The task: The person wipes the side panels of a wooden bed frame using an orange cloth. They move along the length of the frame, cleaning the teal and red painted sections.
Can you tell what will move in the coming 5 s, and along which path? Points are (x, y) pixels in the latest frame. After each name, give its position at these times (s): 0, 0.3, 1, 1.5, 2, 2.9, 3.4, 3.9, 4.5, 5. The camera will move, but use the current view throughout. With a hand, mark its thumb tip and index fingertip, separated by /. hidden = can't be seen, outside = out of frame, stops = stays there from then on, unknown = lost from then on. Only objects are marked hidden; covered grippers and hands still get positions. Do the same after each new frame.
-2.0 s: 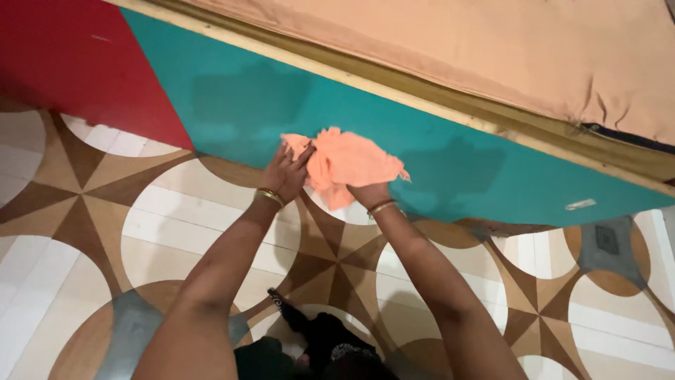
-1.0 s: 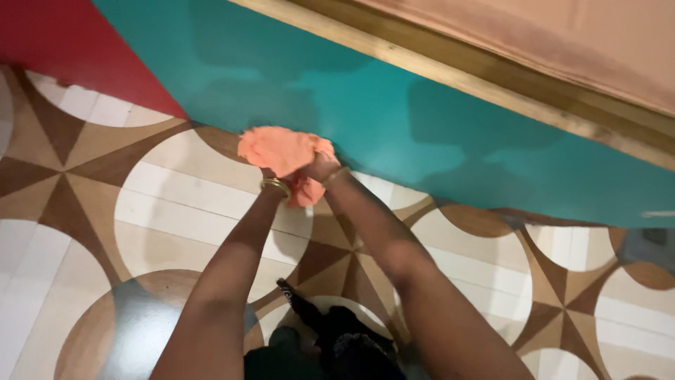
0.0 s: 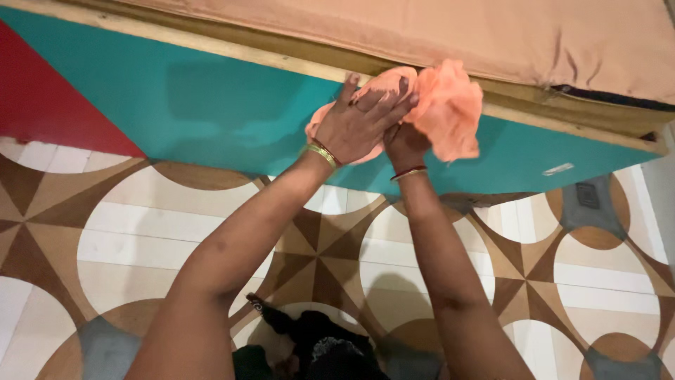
orange cloth: (422, 108) (383, 153) (334, 188) (394, 144) (334, 185) (166, 85) (245, 170) (397, 180) (500, 164) (481, 197)
left hand: (387, 118)/(416, 92) (350, 164)/(366, 145) (317, 175)/(316, 165) (349, 154)/(371, 129) (309, 184)/(320, 174) (162, 84)/(121, 62) (248, 163)/(230, 158) (420, 194)/(412, 170) (451, 195)/(448, 171) (446, 218)/(448, 185)
right hand: (393, 111)/(409, 90) (364, 145)/(372, 130) (355, 187)/(366, 172) (364, 142)/(378, 117) (341, 193)/(341, 170) (221, 130)/(209, 104) (254, 183)/(248, 166) (382, 195)/(384, 176) (496, 177)/(496, 165) (494, 197)/(489, 185)

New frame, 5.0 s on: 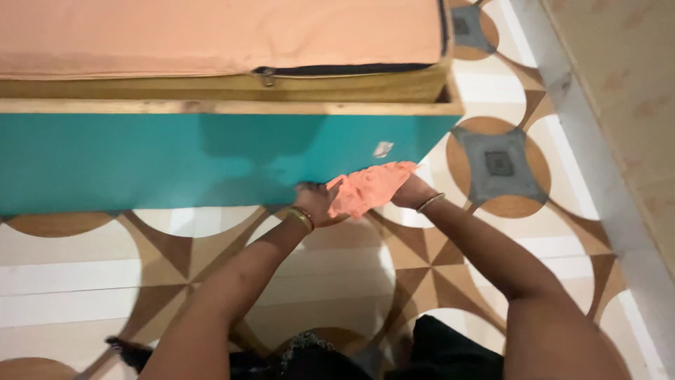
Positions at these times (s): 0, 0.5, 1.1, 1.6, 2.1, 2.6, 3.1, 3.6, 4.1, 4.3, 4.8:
orange cloth: (367, 188) (412, 135) (379, 168) (397, 153) (422, 145) (451, 135) (435, 139) (403, 167) (401, 119) (394, 142) (416, 104)
left hand: (339, 216)/(337, 181) (404, 164)/(388, 143) (369, 195)/(363, 172) (373, 181)/(371, 161) (390, 168)/(396, 144) (425, 159)/(429, 143) (414, 164)/(414, 146) (363, 194)/(370, 181) (404, 159)/(411, 131) (411, 160)/(412, 131) (446, 131)/(431, 106)
right hand: (377, 186)/(368, 175) (398, 148)/(397, 130) (359, 180)/(358, 164) (388, 168)/(387, 154) (402, 158)/(403, 133) (435, 146)/(434, 126) (422, 147)/(421, 128) (410, 165)/(402, 152) (391, 139)/(384, 126) (371, 162)/(362, 155) (402, 142)/(390, 139)

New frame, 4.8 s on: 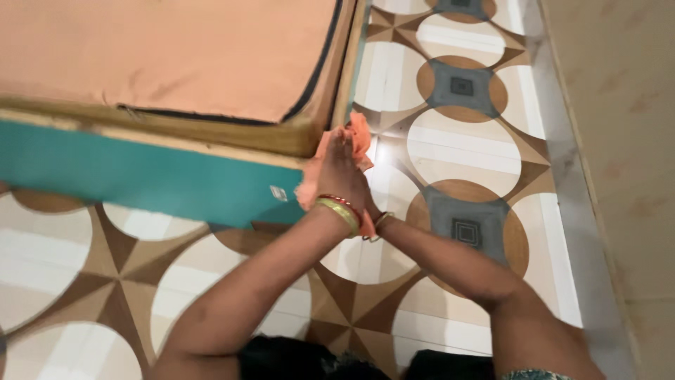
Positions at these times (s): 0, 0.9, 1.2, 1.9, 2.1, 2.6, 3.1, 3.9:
orange cloth: (344, 156) (360, 114) (352, 101) (335, 84) (340, 85) (359, 95) (334, 109) (326, 184)
left hand: (356, 187)/(348, 160) (367, 161)/(364, 118) (351, 142)/(358, 106) (341, 137)/(354, 90) (342, 140)/(334, 90) (358, 121)/(352, 76) (353, 133)/(352, 93) (342, 225)/(333, 189)
right hand: (335, 191)/(326, 186) (361, 179)/(352, 146) (323, 145)/(313, 124) (322, 77)/(319, 70) (331, 83)/(327, 71) (342, 106)/(337, 82) (302, 155)/(289, 139) (321, 199)/(304, 193)

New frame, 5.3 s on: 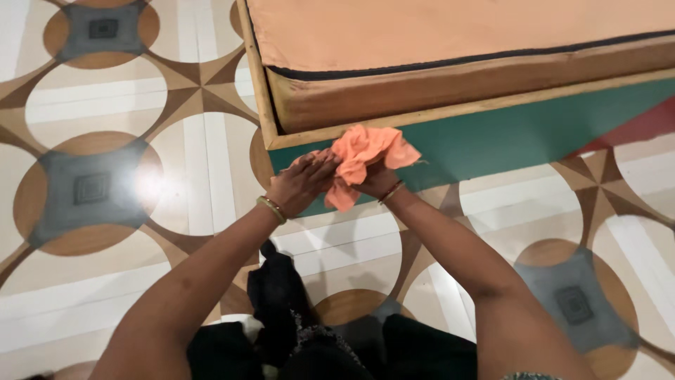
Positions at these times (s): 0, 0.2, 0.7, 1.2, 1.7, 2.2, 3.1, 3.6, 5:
orange cloth: (362, 156) (349, 174) (332, 204) (321, 198) (341, 166) (351, 197) (381, 191) (367, 209) (387, 204)
left hand: (318, 186)/(332, 168) (300, 202)/(313, 186) (336, 216)/(329, 204) (329, 217)/(323, 205) (335, 167)/(314, 149) (341, 215)/(336, 195) (362, 199)/(362, 182) (361, 231)/(359, 201) (363, 218)/(369, 206)
right hand: (344, 171)/(345, 146) (342, 180)/(337, 158) (334, 214)/(321, 200) (333, 203)/(320, 190) (353, 164)/(356, 149) (365, 196)/(363, 190) (396, 183)/(393, 178) (391, 205)/(390, 201) (406, 202)/(404, 189)

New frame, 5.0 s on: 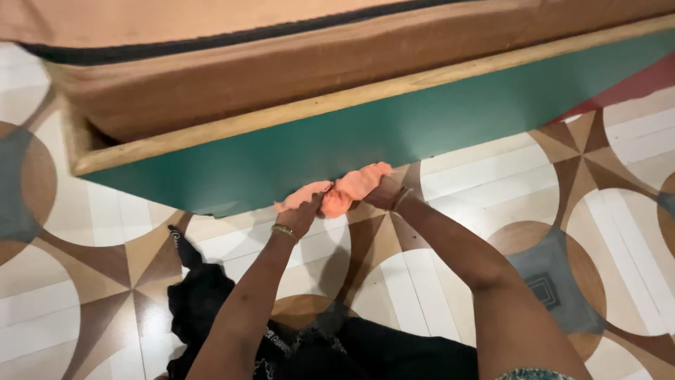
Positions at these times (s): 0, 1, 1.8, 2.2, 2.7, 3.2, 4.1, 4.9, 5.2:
orange cloth: (337, 193) (228, 204) (330, 172) (360, 106) (337, 181) (317, 183) (313, 174) (267, 161) (289, 142)
left hand: (312, 209)/(321, 194) (255, 205)/(238, 192) (338, 206)/(327, 186) (342, 146)/(326, 116) (317, 201)/(317, 181) (299, 215)/(292, 193) (290, 175)/(272, 154) (232, 164)/(223, 151) (276, 159)/(261, 135)
right hand: (356, 192)/(353, 177) (235, 209)/(228, 198) (331, 186)/(324, 162) (346, 136)/(351, 106) (343, 179)/(345, 165) (324, 193)/(319, 182) (291, 168)/(280, 164) (310, 137)/(300, 119) (278, 146)/(266, 131)

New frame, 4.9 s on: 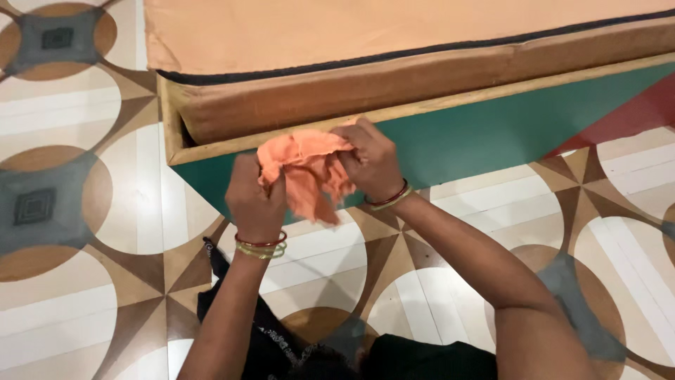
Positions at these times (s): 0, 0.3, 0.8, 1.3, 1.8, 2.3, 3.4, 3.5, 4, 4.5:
orange cloth: (306, 169) (320, 158) (328, 201) (242, 171) (272, 221) (347, 207) (367, 196) (361, 202) (381, 174) (451, 130)
left hand: (277, 171)/(271, 160) (306, 175)/(295, 155) (300, 218)/(304, 207) (251, 186)/(205, 169) (297, 218)/(275, 211) (363, 221)/(341, 210) (372, 233)/(362, 218) (372, 243)/(357, 220) (378, 222)/(384, 215) (426, 154)/(440, 133)
right hand: (340, 150)/(334, 135) (314, 158)/(307, 145) (339, 218)/(333, 211) (258, 196)/(247, 189) (293, 229)/(285, 222) (363, 221)/(358, 215) (361, 202)/(356, 188) (362, 213)/(357, 201) (380, 187)/(372, 173) (434, 138)/(444, 128)

